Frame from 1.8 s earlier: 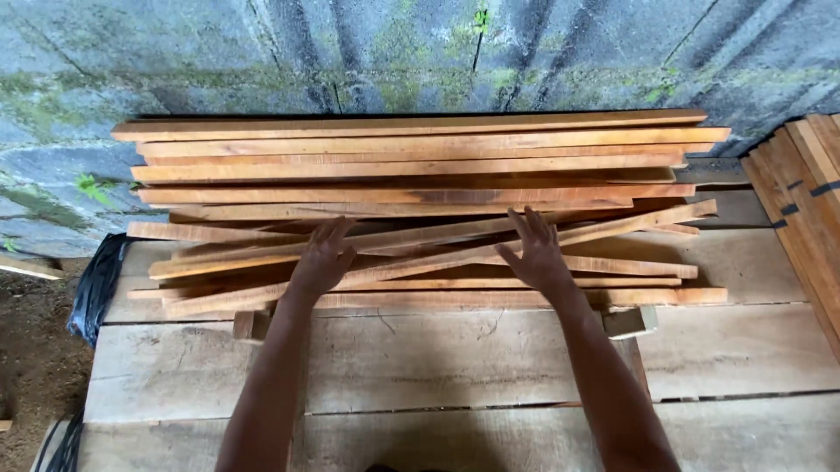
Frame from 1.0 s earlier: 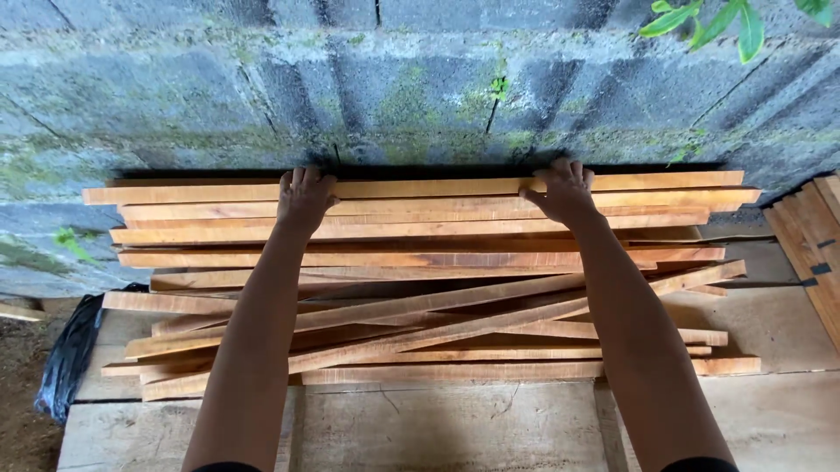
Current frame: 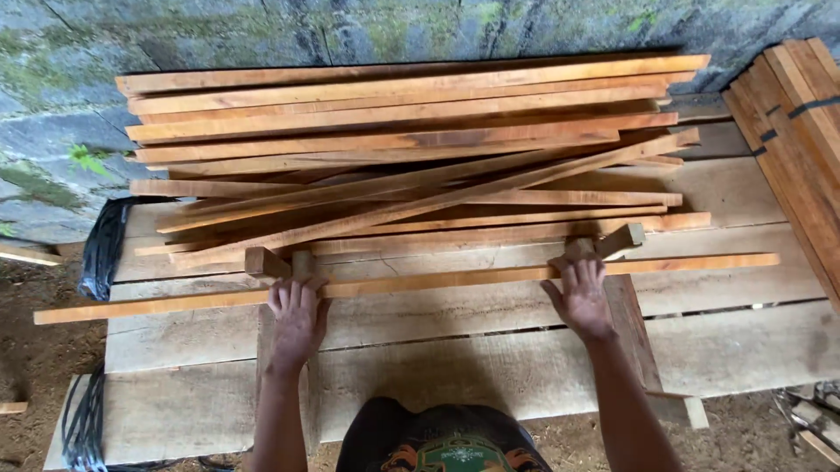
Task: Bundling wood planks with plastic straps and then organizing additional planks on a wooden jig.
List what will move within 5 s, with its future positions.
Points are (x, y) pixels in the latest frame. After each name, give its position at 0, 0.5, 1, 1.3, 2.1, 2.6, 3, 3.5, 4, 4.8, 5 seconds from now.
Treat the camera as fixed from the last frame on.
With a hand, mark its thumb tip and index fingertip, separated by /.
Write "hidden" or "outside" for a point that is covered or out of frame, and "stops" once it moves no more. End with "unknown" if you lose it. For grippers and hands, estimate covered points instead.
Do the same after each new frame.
long orange wood plank: (417, 282) (430, 272) (436, 273) (432, 288) (425, 294) (425, 299) (421, 306) (425, 318) (424, 322) (430, 332) (430, 332)
left hand: (335, 303)/(321, 294) (361, 287)/(354, 270) (360, 275)/(352, 267) (357, 296)/(352, 278) (338, 303)/(341, 301) (340, 315)/(341, 313) (340, 317)/(340, 309) (346, 329)/(340, 320) (344, 338)/(342, 336) (352, 346)/(347, 349) (355, 347)/(348, 340)
right hand: (539, 283)/(552, 262) (526, 275)/(528, 258) (523, 261)/(530, 252) (533, 284)/(537, 260) (526, 287)/(534, 279) (526, 303)/(529, 288) (528, 309)/(525, 291) (528, 312)/(537, 309) (531, 321)/(532, 312) (534, 328)/(545, 327) (536, 327)/(534, 317)

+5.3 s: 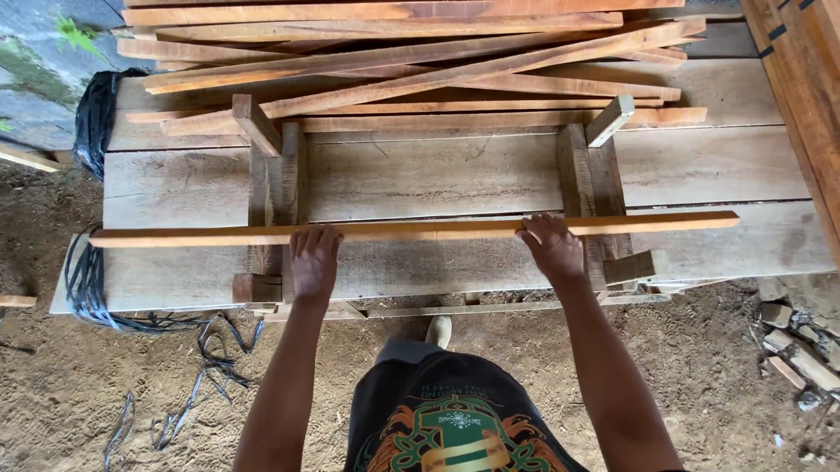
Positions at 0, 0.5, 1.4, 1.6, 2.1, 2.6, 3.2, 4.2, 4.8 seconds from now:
long orange wood plank: (415, 231) (422, 235) (418, 249) (417, 257) stops
wood plank with dark stain: (400, 10) (400, 10) (400, 10) (400, 10) (400, 10) (400, 10) outside (431, 42) (423, 119)
left hand: (340, 239)/(338, 236) (341, 250)/(338, 239) (344, 265)/(335, 252) (348, 246)/(335, 248) (352, 169)/(341, 177) (355, 70)/(348, 74) (357, 10)/outside (348, 115)/(334, 96) (363, 156)/(354, 139)
right hand: (520, 235)/(522, 223) (531, 240)/(529, 225) (522, 251)/(527, 239) (528, 228)/(531, 225) (533, 141)/(539, 142) (527, 45)/(527, 49) (508, 14)/outside (532, 123)/(546, 106) (515, 158)/(520, 144)

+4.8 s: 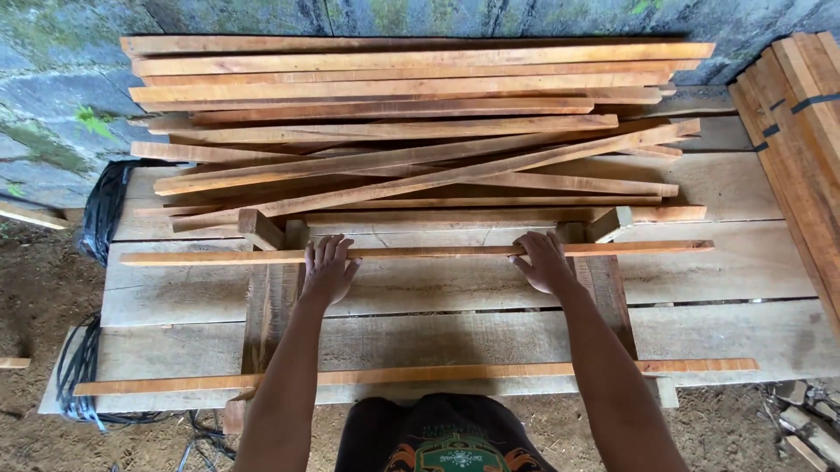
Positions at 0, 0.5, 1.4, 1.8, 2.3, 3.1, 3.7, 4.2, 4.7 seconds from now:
wood plank with dark stain: (420, 252) (421, 257) (409, 255) (415, 260) (420, 268) (410, 279) (413, 296) (409, 302) (407, 305)
left hand: (359, 261)/(349, 243) (359, 258)/(348, 246) (345, 263)/(345, 258) (346, 271)/(343, 255) (341, 274)/(337, 262) (337, 292)/(336, 280) (333, 320)/(332, 299) (337, 315)/(326, 305) (340, 322)/(338, 309)
right hand: (513, 260)/(516, 244) (512, 254)/(514, 248) (513, 260)/(516, 244) (513, 266)/(516, 250) (517, 267)/(521, 264) (512, 286)/(510, 267) (511, 302)/(515, 292) (502, 308)/(514, 287) (502, 313)/(510, 301)

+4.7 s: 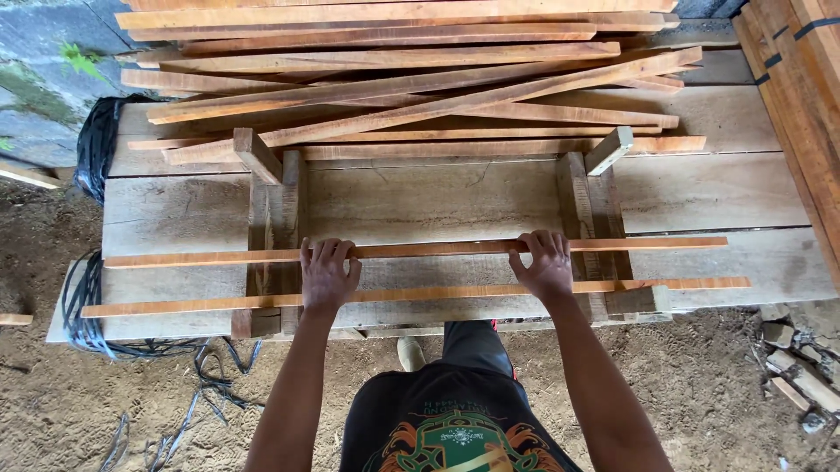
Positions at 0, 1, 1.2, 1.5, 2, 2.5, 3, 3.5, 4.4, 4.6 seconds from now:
long pale orange wood plank: outside outside outside outside outside outside (433, 47) (423, 178) (434, 180) (434, 181)
left hand: (353, 260)/(351, 247) (364, 248)/(352, 263) (356, 213)/(351, 218) (359, 136)/(358, 136) outside (339, 7)/outside (333, 55)/(323, 32) (336, 188)/(332, 169) (348, 172)/(339, 161) (349, 173)/(340, 163)
right hand: (513, 253)/(521, 241) (524, 237)/(532, 247) (526, 205)/(533, 212) (525, 133)/(529, 137) (533, 1)/outside (532, 8)/outside (538, 56)/(557, 34) (528, 187)/(534, 170) (517, 180)/(524, 172) (517, 181)/(525, 173)

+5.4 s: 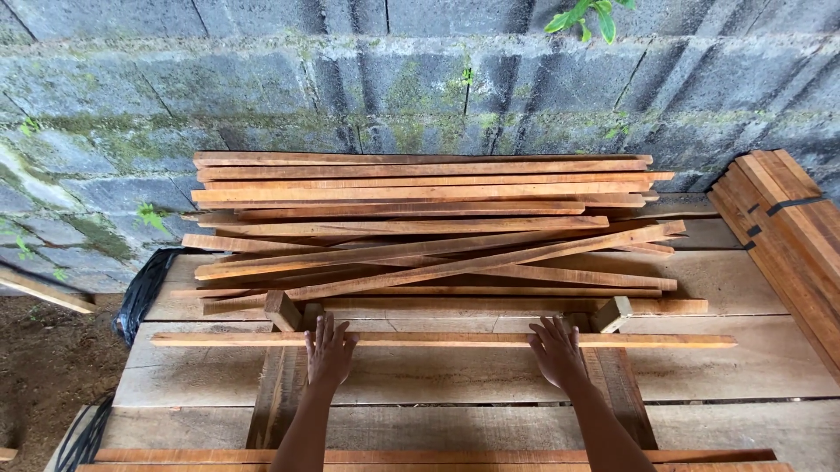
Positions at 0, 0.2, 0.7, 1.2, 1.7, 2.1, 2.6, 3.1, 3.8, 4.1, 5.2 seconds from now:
long pale orange wood plank: (442, 340) (443, 340) (445, 337) (450, 341) (447, 341) (451, 349) (442, 351) (444, 359) (441, 374) (435, 378) (433, 402)
left hand: (357, 335)/(347, 323) (357, 337)/(346, 324) (358, 339)/(346, 323) (351, 348)/(347, 343) (354, 356)/(344, 348) (356, 354)/(350, 349) (356, 363)/(347, 357) (355, 374)/(350, 370) (362, 393)/(349, 379) (360, 397)/(355, 379) (360, 388)/(352, 407)
right hand: (528, 335)/(530, 326) (530, 338)/(531, 328) (529, 340)/(534, 320) (535, 341)/(537, 326) (535, 348)/(537, 337) (535, 345)/(534, 338) (533, 347)/(538, 341) (540, 360)/(546, 354) (534, 369)/(541, 354) (530, 372)/(537, 354) (534, 366)/(546, 384)

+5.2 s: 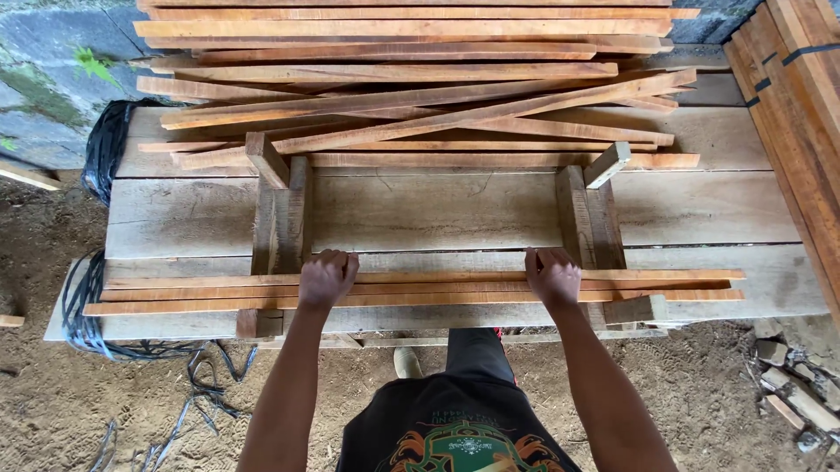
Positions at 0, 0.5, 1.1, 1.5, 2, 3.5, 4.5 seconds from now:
long reddish orange wood plank: (423, 13) (423, 13) (423, 13) outside outside (449, 92) (457, 133)
left hand: (350, 257)/(343, 274) (360, 240)/(348, 263) (363, 79)/(358, 81) (363, 8)/outside outside (367, 179)/(357, 167) (362, 189)/(360, 171)
right hand: (530, 252)/(539, 270) (529, 240)/(537, 261) (537, 93)/(541, 93) (532, 9)/outside (526, 6)/outside (519, 193)/(527, 176) (523, 194)/(527, 180)

